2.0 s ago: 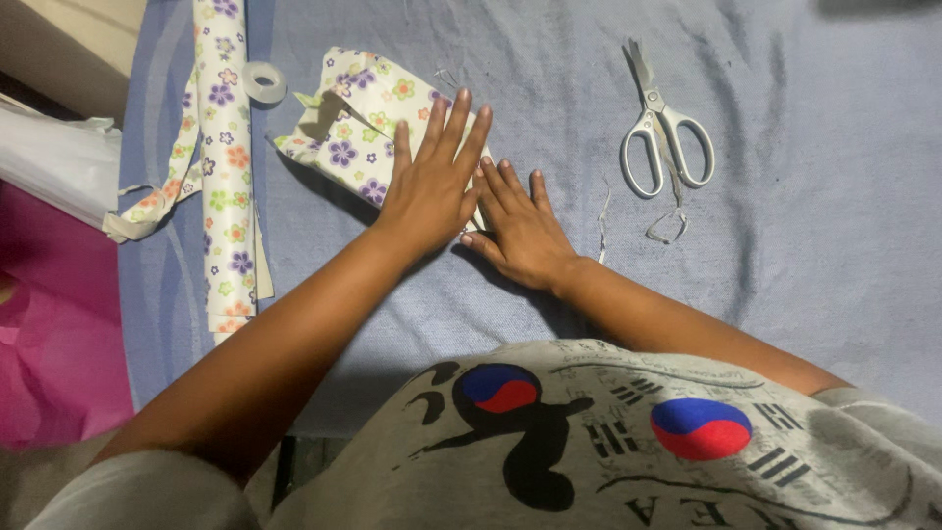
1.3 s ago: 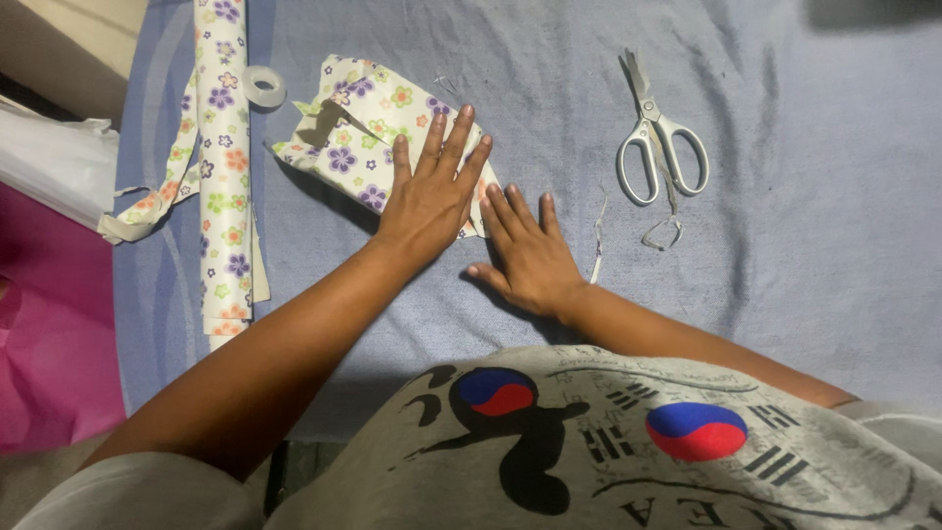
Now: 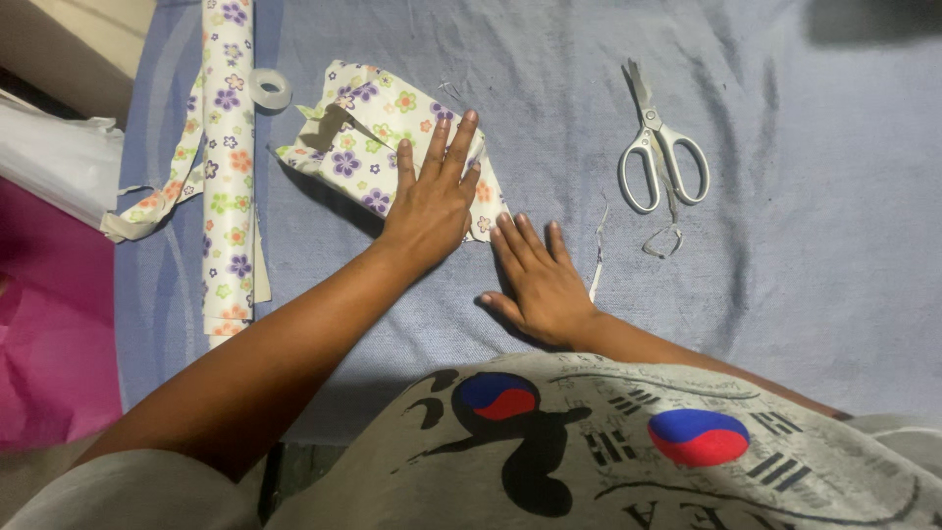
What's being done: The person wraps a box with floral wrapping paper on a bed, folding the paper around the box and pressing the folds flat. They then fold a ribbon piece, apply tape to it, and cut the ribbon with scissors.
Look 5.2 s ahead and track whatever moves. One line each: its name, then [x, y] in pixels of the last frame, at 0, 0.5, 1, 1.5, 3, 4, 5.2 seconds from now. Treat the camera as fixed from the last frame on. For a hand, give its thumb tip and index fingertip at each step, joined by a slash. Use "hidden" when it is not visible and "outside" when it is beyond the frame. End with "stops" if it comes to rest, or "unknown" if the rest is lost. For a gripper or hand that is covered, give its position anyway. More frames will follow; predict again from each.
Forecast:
left hand: [462, 204]/[473, 168] [478, 196]/[470, 185] [470, 200]/[461, 196] [467, 209]/[473, 202] [458, 199]/[448, 203] [486, 269]/[478, 214] [471, 265]/[466, 225]
right hand: [480, 296]/[495, 226] [477, 242]/[491, 182] [503, 292]/[508, 236] [486, 278]/[481, 219] [491, 279]/[498, 218] [515, 225]/[496, 196] [510, 203]/[495, 171]

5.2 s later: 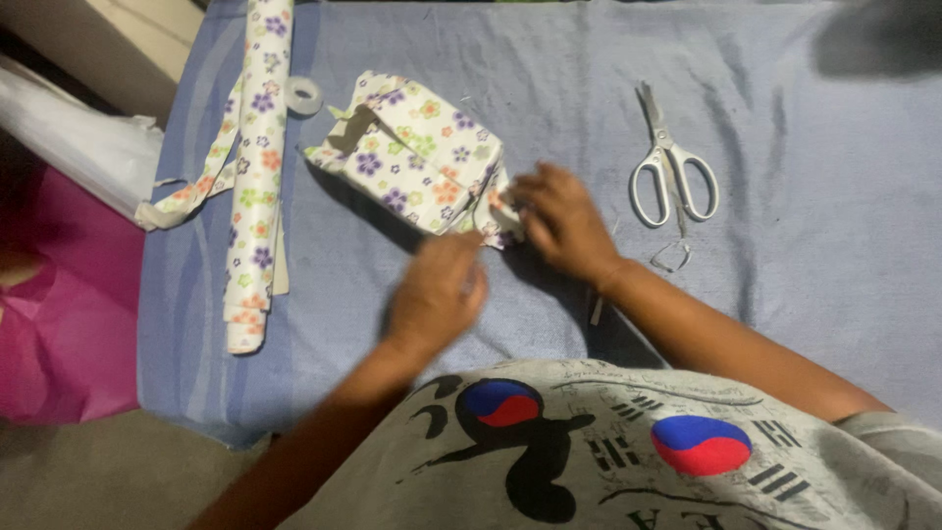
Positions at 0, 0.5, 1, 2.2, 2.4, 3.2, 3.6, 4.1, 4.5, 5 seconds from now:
box wrapped in floral paper: [417, 158] [438, 154] [465, 157] [508, 165] [516, 163] [528, 164] [526, 163] [524, 163] stops
left hand: [481, 273]/[479, 234] [418, 118]/[426, 124] [435, 123]/[414, 147] [573, 269]/[516, 202] [600, 249]/[530, 190] [475, 275]/[483, 219] [470, 192]/[451, 163] [471, 220]/[456, 174] [496, 204]/[510, 144] [497, 203]/[516, 175]
right hand: [522, 215]/[509, 184] [452, 209]/[462, 160] [479, 206]/[488, 157] [502, 185]/[531, 132] [526, 168]/[534, 121] [536, 233]/[557, 240] [547, 220]/[561, 244] [480, 208]/[492, 140] [505, 183]/[512, 140] [496, 185]/[504, 134]

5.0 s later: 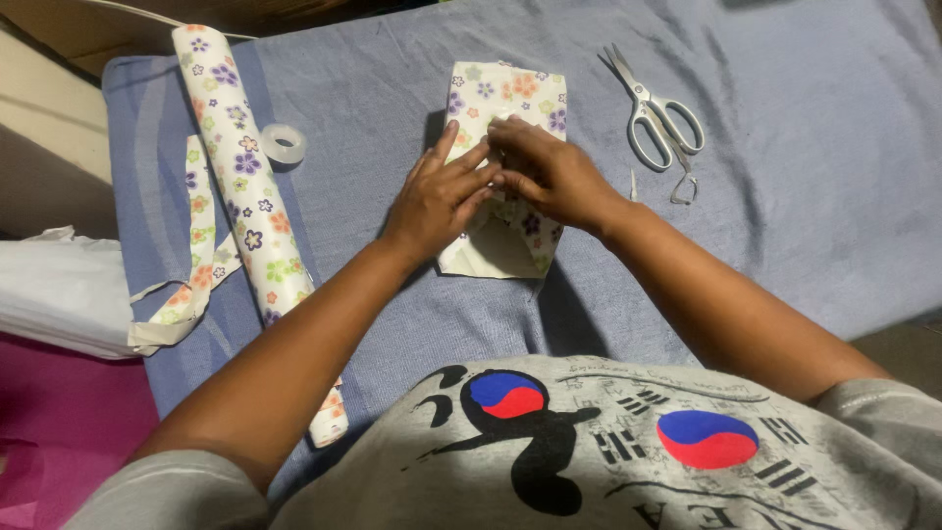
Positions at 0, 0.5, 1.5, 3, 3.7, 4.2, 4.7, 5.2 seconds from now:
left hand: [489, 199]/[499, 167] [477, 185]/[494, 160] [446, 218]/[436, 217] [473, 258]/[470, 217] [494, 324]/[463, 270] [449, 189]/[436, 196] [445, 265]/[430, 253] [493, 236]/[484, 158]
right hand: [496, 180]/[487, 129] [499, 184]/[492, 133] [493, 185]/[484, 144] stops

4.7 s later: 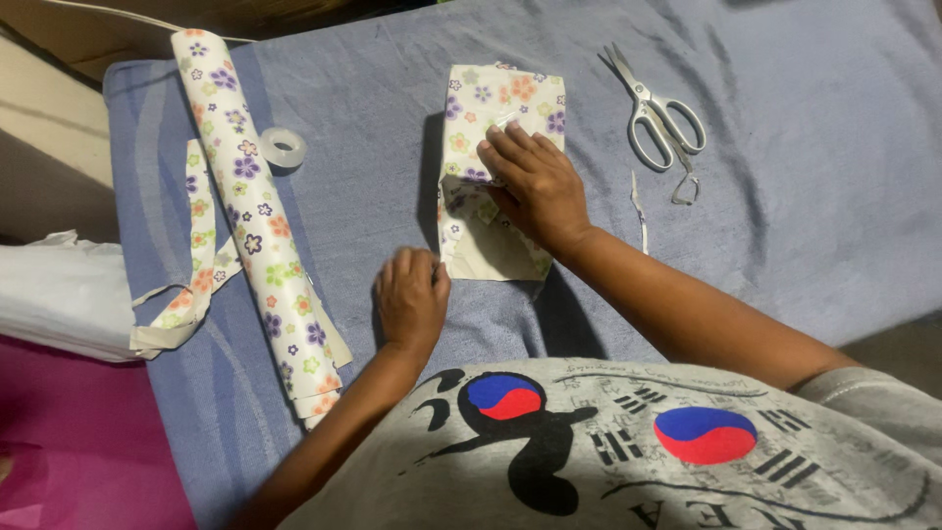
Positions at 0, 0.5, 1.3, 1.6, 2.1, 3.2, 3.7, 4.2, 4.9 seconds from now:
left hand: [446, 266]/[431, 254] [493, 236]/[484, 159] [515, 189]/[504, 167] [533, 206]/[574, 154] [539, 197]/[576, 158] [539, 198]/[577, 158] [538, 199]/[577, 159] [542, 202]/[576, 150] [441, 280]/[436, 243]
right hand: [492, 188]/[482, 147] [490, 182]/[484, 146] [546, 191]/[554, 184] [545, 200]/[555, 210] [556, 297]/[566, 304] [582, 292]/[568, 261] [557, 285]/[556, 274] [577, 293]/[564, 249] [569, 275]/[555, 239]

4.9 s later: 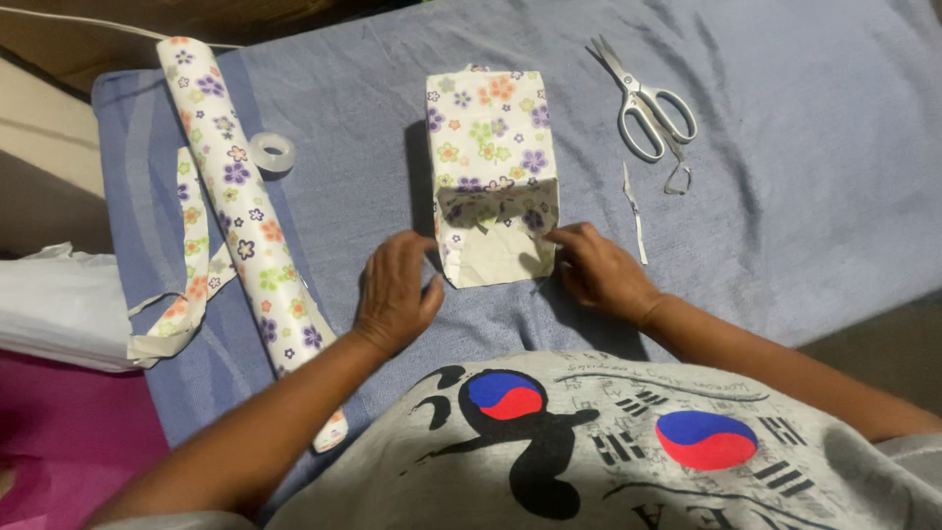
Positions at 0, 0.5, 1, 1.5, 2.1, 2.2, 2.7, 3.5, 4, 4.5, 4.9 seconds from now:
left hand: [437, 279]/[432, 242] [426, 223]/[413, 189] [495, 215]/[521, 168] [507, 208]/[518, 170] [519, 200]/[519, 171] [525, 209]/[519, 169] [504, 180]/[528, 147] [511, 190]/[532, 149] [508, 181]/[531, 145] [506, 181]/[530, 146] [504, 179]/[522, 151]
right hand: [566, 269]/[550, 234] [580, 234]/[574, 215] [545, 244]/[543, 230] [528, 235]/[517, 218] [505, 255]/[494, 235] [498, 267]/[487, 238] [505, 283]/[501, 225] [485, 285]/[505, 220] [494, 322]/[484, 277] [480, 334]/[476, 272] [534, 208]/[535, 155]

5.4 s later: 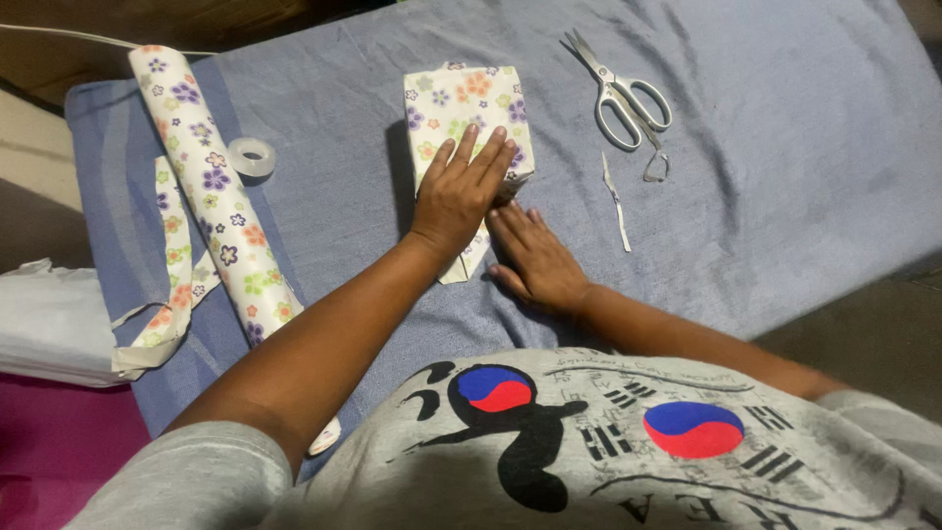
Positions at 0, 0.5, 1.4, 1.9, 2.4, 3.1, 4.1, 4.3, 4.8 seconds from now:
left hand: [494, 181]/[512, 144] [494, 178]/[510, 142] [490, 195]/[485, 128] [483, 178]/[486, 109] [481, 193]/[471, 110] [438, 160]/[442, 107] [456, 156]/[453, 104] [455, 156]/[448, 103] [380, 190]/[371, 170]
right hand: [491, 276]/[495, 214] [471, 324]/[478, 251] [473, 305]/[475, 247] [529, 171]/[530, 134] [498, 163]/[500, 104] [477, 169]/[480, 110] [482, 166]/[483, 105] [478, 166]/[477, 109] [475, 194]/[433, 163]

